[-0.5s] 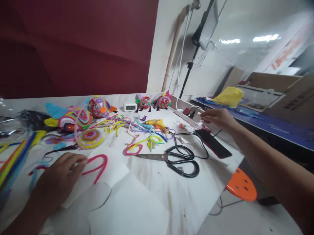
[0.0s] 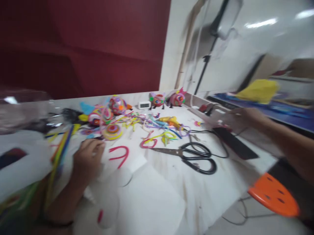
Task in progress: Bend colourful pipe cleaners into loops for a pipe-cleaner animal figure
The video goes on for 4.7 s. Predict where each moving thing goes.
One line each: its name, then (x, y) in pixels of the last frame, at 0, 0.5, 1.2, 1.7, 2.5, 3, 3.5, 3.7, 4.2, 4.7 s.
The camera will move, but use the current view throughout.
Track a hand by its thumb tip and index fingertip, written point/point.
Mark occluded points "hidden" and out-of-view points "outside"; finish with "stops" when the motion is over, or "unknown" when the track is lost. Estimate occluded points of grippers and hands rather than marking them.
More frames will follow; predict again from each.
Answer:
long pink pipe cleaner: (127, 149) (127, 149) (125, 153) (123, 143) (115, 134) (114, 133) (110, 130) stops
left hand: (102, 146)/(104, 146) (110, 152)/(112, 146) (108, 153)/(111, 156) (108, 150)/(111, 151) (113, 150)/(113, 152) (116, 150)/(115, 155) (113, 148)/(112, 155) (112, 147)/(109, 156) stops

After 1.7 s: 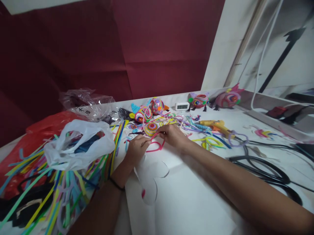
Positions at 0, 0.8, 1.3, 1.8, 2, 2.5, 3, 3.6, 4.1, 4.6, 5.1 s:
long pink pipe cleaner: (161, 138) (156, 129) (156, 128) (153, 124) (153, 124) (154, 124) (154, 124) (151, 123) (149, 112) (149, 116) (160, 174)
white paper sheet with cut-outs: (170, 193) (170, 193) (170, 193) (170, 193) (170, 193) (170, 193) (170, 193) (170, 193) (170, 193) (173, 195) (165, 178)
left hand: (149, 141)/(152, 143) (154, 142)/(153, 144) (157, 143)/(155, 147) (155, 140)/(153, 146) (154, 140)/(151, 146) (155, 138)/(152, 146) (154, 138)/(152, 144) (150, 137)/(149, 140) (145, 130)/(146, 132) (148, 139)/(148, 145) (156, 201)/(155, 213)
right hand: (160, 135)/(156, 137) (156, 130)/(160, 134) (154, 130)/(159, 134) (153, 133)/(155, 135) (152, 137)/(158, 139) (153, 134)/(162, 139) (152, 134)/(160, 138) (154, 132)/(155, 131) outside outside/(180, 221) (177, 227)/(170, 199)

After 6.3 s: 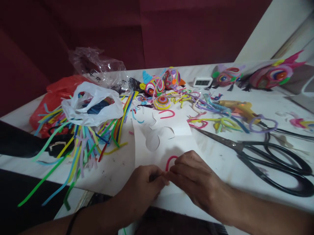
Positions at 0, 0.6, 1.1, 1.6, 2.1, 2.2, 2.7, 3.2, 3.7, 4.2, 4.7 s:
long pink pipe cleaner: (172, 158) (172, 162) (178, 156) (179, 158) (178, 156) (178, 156) (175, 154) (176, 147) (175, 151) (172, 162) (171, 164)
left hand: (169, 177)/(166, 187) (166, 185)/(164, 195) (162, 191)/(164, 203) (164, 152)/(169, 155) (165, 153)/(163, 158) (165, 152)/(162, 158) (164, 151)/(166, 155) (156, 150)/(167, 156) (160, 152)/(168, 153) (170, 181)/(168, 181) (171, 184)/(170, 188)
right hand: (174, 184)/(167, 182) (176, 186)/(168, 188) (173, 190)/(167, 191) (172, 191)/(166, 190) (176, 178)/(174, 180) (177, 178)/(174, 179) (185, 169)/(179, 172) (192, 158)/(184, 161) (192, 164)/(183, 168) (183, 177)/(178, 179) (178, 184)/(178, 186)

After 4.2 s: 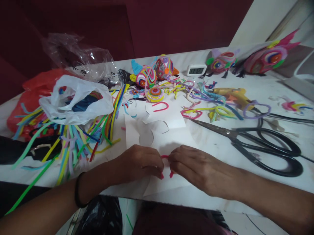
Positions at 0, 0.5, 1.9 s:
left hand: (164, 176)/(162, 176) (165, 179)/(165, 182) (164, 188)/(167, 187)
right hand: (177, 171)/(173, 173) (172, 178)/(173, 179) (170, 179)/(171, 181)

